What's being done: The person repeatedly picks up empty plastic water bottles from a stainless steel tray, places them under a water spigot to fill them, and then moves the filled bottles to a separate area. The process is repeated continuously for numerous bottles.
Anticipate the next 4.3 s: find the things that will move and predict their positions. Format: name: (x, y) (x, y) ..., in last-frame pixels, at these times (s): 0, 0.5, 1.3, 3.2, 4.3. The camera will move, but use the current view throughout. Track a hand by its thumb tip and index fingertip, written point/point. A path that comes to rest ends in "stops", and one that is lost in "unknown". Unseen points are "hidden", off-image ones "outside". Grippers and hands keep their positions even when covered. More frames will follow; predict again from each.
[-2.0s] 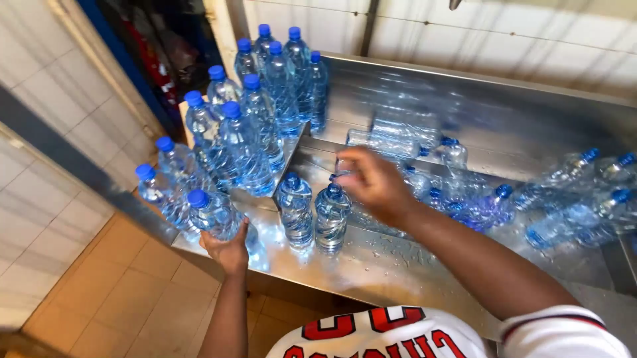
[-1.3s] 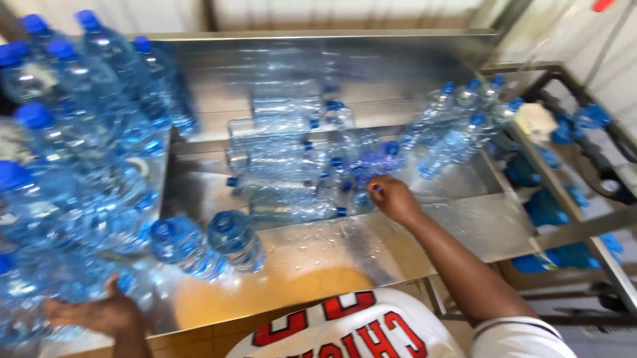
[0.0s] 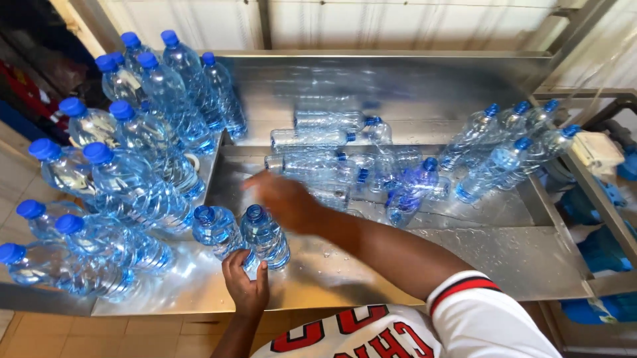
clear plastic bottle: (266, 239) (286, 247) (381, 232) hidden hidden
clear plastic bottle: (411, 192) (411, 192) (411, 192) (415, 189) (517, 178)
blue bottle cap: (255, 189) (287, 212) (455, 216) hidden hidden
left hand: (262, 263)/(246, 251) (252, 261)/(269, 268) (315, 229)/(321, 227) (292, 240)/(273, 235) (495, 182)/(466, 162)
right hand: (264, 197)/(246, 189) (291, 229)/(285, 220) (462, 206)/(463, 218) (391, 199)/(417, 174) (495, 184)/(517, 165)

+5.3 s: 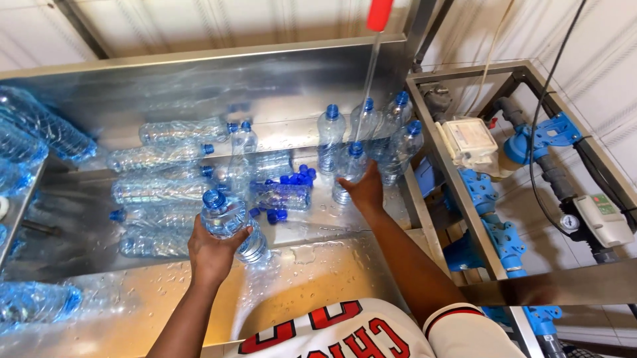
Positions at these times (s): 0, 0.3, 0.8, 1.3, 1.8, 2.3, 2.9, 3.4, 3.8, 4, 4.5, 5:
clear plastic bottle: (233, 227) (216, 238) (214, 247) (216, 254) (230, 257) (255, 218) (239, 218) (248, 242) (236, 223) (194, 239) outside outside
blue bottle cap: hidden hidden hidden (199, 207) (257, 210) (327, 189) (298, 162) (306, 195) (304, 177) (258, 170) outside outside
left hand: (252, 227)/(215, 213) (241, 238)/(207, 226) (242, 250)/(212, 232) (250, 246)/(222, 225) (208, 239)/(218, 234) (200, 225)/(196, 203) (186, 239)/(190, 234) (192, 253)/(205, 248) (201, 261)/(166, 232) (189, 296)/(149, 261) (51, 351)/(25, 348) outside
right hand: (338, 181)/(365, 162) (313, 205)/(314, 213) (289, 221)/(290, 222) (197, 224)/(201, 211) (245, 212)/(251, 215) (323, 177)/(314, 176) (298, 171)/(290, 154) (307, 180)/(306, 195) (296, 168)/(304, 180) (244, 156)/(249, 162) (14, 288)/(43, 259) (213, 234)/(218, 240)

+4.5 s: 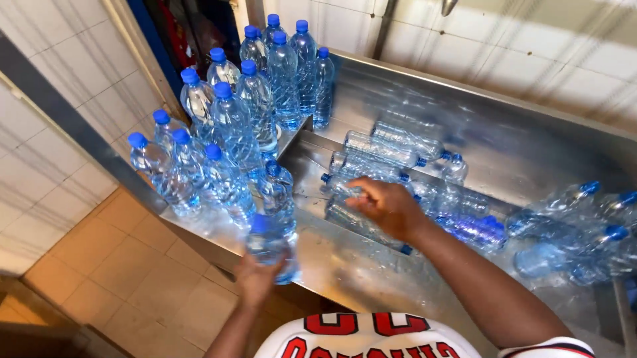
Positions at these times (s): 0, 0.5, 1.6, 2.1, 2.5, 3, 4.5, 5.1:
clear plastic bottle: (278, 199) (278, 199) (273, 205) (382, 230) (399, 238) (414, 229) (269, 222) (214, 217)
clear plastic bottle: (272, 251) (180, 198) stops
blue bottle cap: (261, 224) (158, 171) hidden hidden hidden hidden (161, 165) (161, 165)
blue bottle cap: hidden hidden hidden (423, 197) (408, 205) (487, 219) (299, 183) (193, 186)
left hand: (286, 252)/(265, 238) (206, 202)/(151, 208) (283, 214)/(250, 201) (394, 247)/(372, 211) (408, 260)/(394, 223) (356, 214)/(376, 226) (268, 254)/(238, 230) (239, 232)/(199, 229)
right hand: (351, 199)/(348, 187) (412, 233)/(410, 240) (446, 263)/(444, 263) (423, 206)/(414, 194) (396, 216)/(401, 209) (484, 210)/(474, 199) (288, 188)/(295, 193) (299, 280)/(289, 259)

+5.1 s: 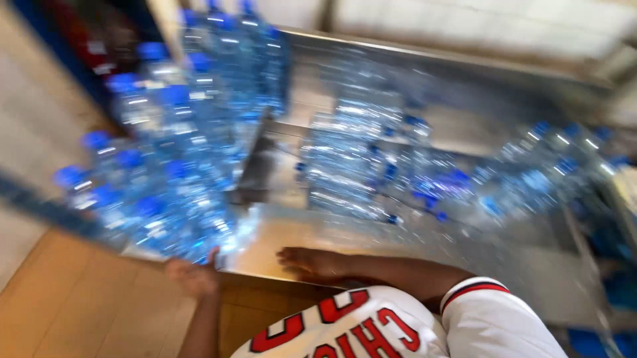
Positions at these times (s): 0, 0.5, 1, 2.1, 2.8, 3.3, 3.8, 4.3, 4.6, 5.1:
clear plastic bottle: (523, 191) (523, 191) (523, 191) (523, 191) (523, 191) (522, 177) (517, 178) (541, 177) (507, 194) (462, 210)
clear plastic bottle: (580, 178) (580, 178) (580, 178) (580, 178) (580, 178) (589, 173) (578, 173) (534, 183) (533, 184) (525, 181)
left hand: (217, 242)/(170, 253) (281, 236)/(261, 224) (319, 194)/(285, 193) (290, 138)/(279, 146) (362, 128)/(350, 120) (520, 198)/(493, 163) (523, 191)/(492, 162) (542, 186)/(497, 156) (508, 199)/(457, 168) (464, 219)/(422, 188)
right hand: (296, 275)/(280, 257) (445, 237)/(442, 227) (445, 223)/(441, 215) (451, 229)/(449, 227) (513, 218)/(520, 212) (553, 183)/(597, 177) (538, 181)/(563, 174) (501, 196)/(516, 180) (502, 192)/(515, 178) (482, 223)/(477, 218)

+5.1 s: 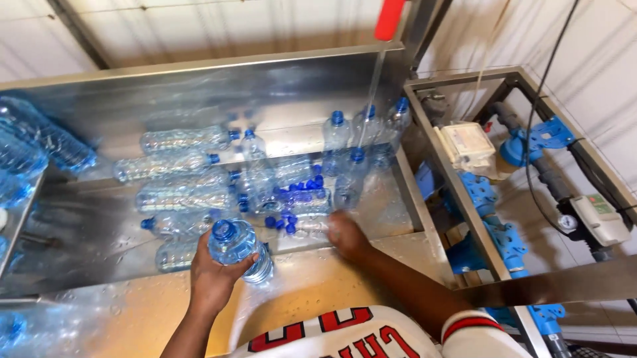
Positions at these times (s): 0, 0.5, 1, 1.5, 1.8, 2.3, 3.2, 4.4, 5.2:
clear plastic bottle: (242, 251) (208, 267) (182, 275) (182, 283) (206, 243) (251, 245) (166, 226) hidden hidden
blue bottle cap: hidden hidden (189, 226) (220, 230) (279, 198) (326, 205) (237, 173) hidden hidden
left hand: (255, 256)/(219, 229) (237, 272)/(204, 240) (237, 272)/(218, 231) (186, 256)/(203, 254) (178, 243)/(199, 239) (198, 243)/(211, 236) (183, 265)/(155, 231) (106, 127)/(65, 135) (141, 200)/(153, 200)
right hand: (329, 229)/(326, 224) (297, 234)/(296, 231) (187, 246)/(190, 240) (225, 244)/(223, 237) (278, 196)/(276, 193) (329, 192)/(324, 198) (232, 163)/(228, 169) (276, 242)/(273, 228) (285, 249)/(288, 240)

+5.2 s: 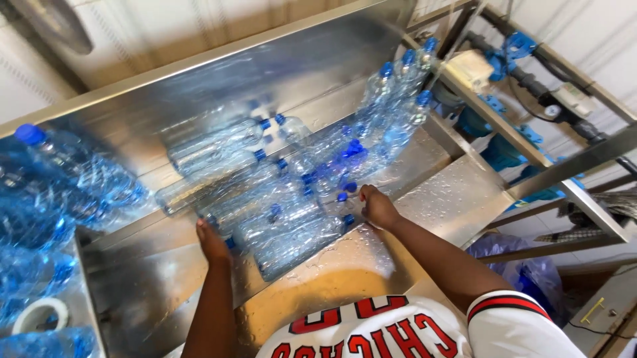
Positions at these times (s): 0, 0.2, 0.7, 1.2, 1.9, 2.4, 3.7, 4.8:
clear plastic bottle: (299, 247) (299, 247) (299, 247) (292, 237) (347, 208) (341, 202) (369, 184) (457, 127)
left hand: (198, 220)/(200, 219) (200, 224)/(206, 223) (201, 217)/(192, 218) (324, 234)/(311, 212) (365, 211)/(348, 183) (355, 209)/(346, 169) (361, 177)/(371, 160) (479, 144)/(427, 110)
right hand: (360, 210)/(361, 201) (367, 202)/(364, 202) (407, 154)/(407, 158) (405, 167)/(399, 168) (387, 181)/(373, 172) (386, 176)/(362, 166) (435, 176)/(407, 151) (440, 172)/(423, 129)

